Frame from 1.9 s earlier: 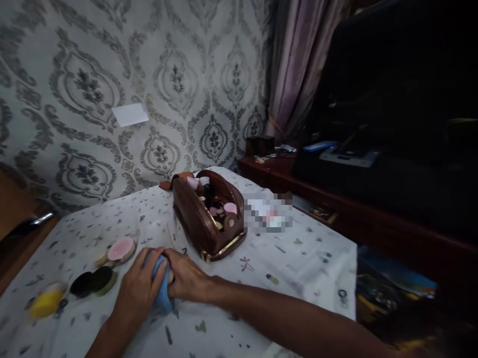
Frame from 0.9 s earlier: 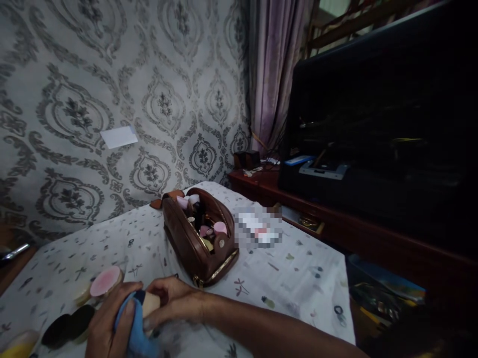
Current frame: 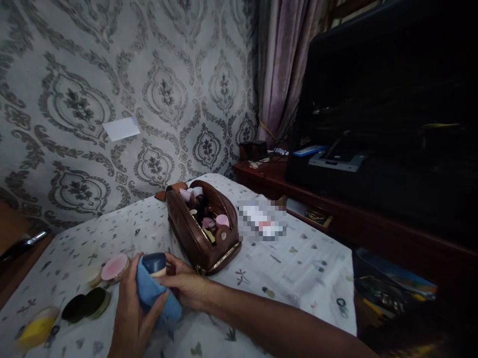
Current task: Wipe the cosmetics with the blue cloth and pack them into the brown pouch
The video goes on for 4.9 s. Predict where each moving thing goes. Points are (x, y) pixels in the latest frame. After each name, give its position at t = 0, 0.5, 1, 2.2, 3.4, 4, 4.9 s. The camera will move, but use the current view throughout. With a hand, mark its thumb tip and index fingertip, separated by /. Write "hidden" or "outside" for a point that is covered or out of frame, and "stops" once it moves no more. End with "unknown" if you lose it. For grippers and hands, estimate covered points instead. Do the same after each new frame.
blue cloth: (157, 296) (146, 307) (146, 290) stops
cream jar with navy lid: (155, 266) (154, 270) (198, 261) (207, 176) hidden (185, 196) (185, 196)
left hand: (158, 283)/(137, 255) (134, 282)/(138, 263) (154, 235)/(151, 217) (195, 193)/(194, 200) (192, 194)/(189, 201) (177, 205)/(178, 200) (120, 264)/(129, 257)
right hand: (150, 290)/(154, 263) (152, 276)/(153, 259) (196, 292)/(197, 231) (206, 179)/(210, 166) (190, 198)/(189, 193) (206, 189)/(201, 193) (160, 296)/(146, 288)

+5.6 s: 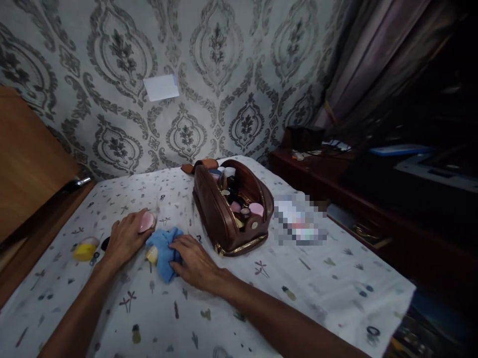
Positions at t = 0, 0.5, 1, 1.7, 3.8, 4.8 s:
blue cloth: (164, 252) (164, 252) (169, 258) (180, 234) hidden (134, 223)
round pink compact: (146, 222) (164, 227) (179, 227) (191, 236) (190, 257) (181, 252)
left hand: (148, 227)/(146, 211) (170, 233)/(167, 214) (173, 258)/(172, 229) (177, 238)/(181, 223) unknown
right hand: (169, 266)/(166, 250) (173, 242)/(174, 239) (184, 229)/(188, 220) (176, 241)/(182, 236) (190, 262)/(188, 253) (186, 247)/(188, 242)

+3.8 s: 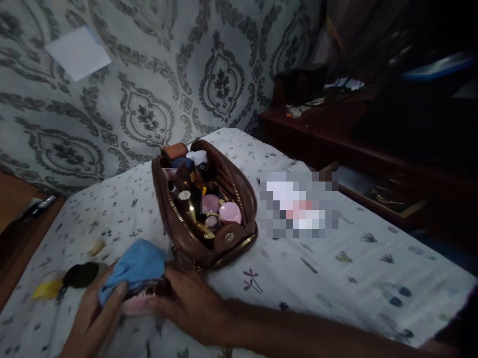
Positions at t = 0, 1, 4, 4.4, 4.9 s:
blue cloth: hidden outside hidden (43, 259) outside
round pink compact: (142, 298) (158, 268) (154, 242) (158, 224) (158, 227)
jar with yellow lid: (49, 288) (49, 288) hidden (110, 244) (104, 278)
right hand: (147, 300)/(149, 283) (148, 273)/(155, 261) (154, 279)/(136, 271) (162, 274)/(152, 261) (147, 281)/(138, 270)

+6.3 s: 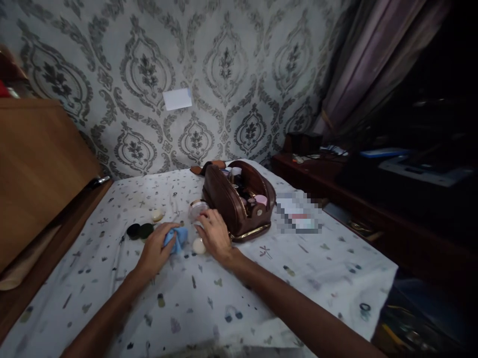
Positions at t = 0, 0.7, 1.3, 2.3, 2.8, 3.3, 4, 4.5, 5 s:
blue cloth: (176, 239) (181, 250) (177, 242) (178, 241) (173, 240) (171, 239) (181, 241) (177, 241) (174, 242)
jar with yellow lid: hidden (196, 245) (182, 251) (188, 244) (187, 242) (183, 248) (183, 249) (181, 252) (180, 246)
small pale gold jar: (199, 245) hidden hidden hidden hidden (203, 229) stops
left hand: (176, 233)/(181, 228) (184, 246)/(183, 240) (178, 234)/(177, 235) (185, 250)/(185, 228) (179, 239)/(170, 246) (166, 230)/(175, 233) (183, 246)/(184, 244) (181, 242)/(180, 245) (167, 235)/(182, 230)
right hand: (195, 225)/(192, 222) (186, 257)/(189, 234) (185, 251)/(183, 240) (184, 243)/(185, 227) (181, 255)/(184, 226) (184, 257)/(182, 227) (181, 262)/(184, 222) (178, 262)/(180, 227) (180, 245)/(185, 232)

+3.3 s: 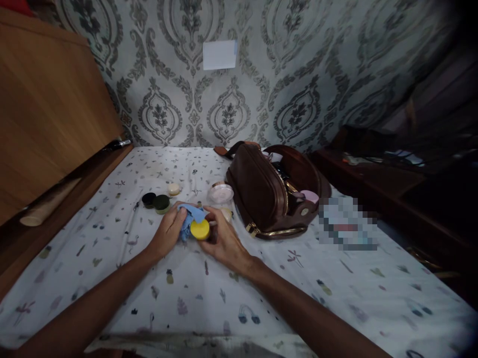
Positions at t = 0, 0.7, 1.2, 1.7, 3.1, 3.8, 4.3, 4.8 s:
blue cloth: (190, 218) (199, 223) (195, 222) (193, 222) (193, 228) (188, 224) (189, 212) (231, 194)
jar with yellow lid: (200, 230) (199, 231) (197, 234) (198, 228) (194, 244) (203, 225) (200, 226) (297, 231)
left hand: (185, 206)/(194, 213) (201, 228)/(201, 225) (200, 224)/(197, 226) (187, 212)/(204, 211) (191, 221)/(187, 236) (187, 211)/(188, 206) (192, 212)/(187, 212) unknown
right hand: (199, 240)/(202, 208) (195, 244)/(204, 203) (194, 244)/(200, 207) (199, 227)/(205, 213) (197, 256)/(189, 219) (198, 245)/(201, 211) (194, 247)/(204, 201) (346, 240)/(324, 200)

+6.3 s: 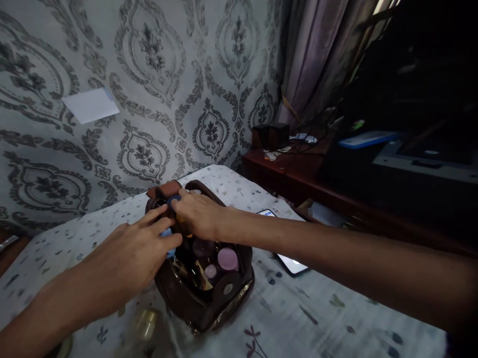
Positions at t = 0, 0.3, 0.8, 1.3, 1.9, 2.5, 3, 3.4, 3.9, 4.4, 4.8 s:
blue cloth: (170, 242) (169, 243) (169, 241) (173, 239) (96, 314) (46, 334) (65, 336) outside outside outside outside
right hand: (182, 224)/(177, 215) (186, 221)/(182, 216) (184, 219)/(180, 213) (216, 223)/(215, 235) outside outside outside outside outside outside/(110, 333) outside

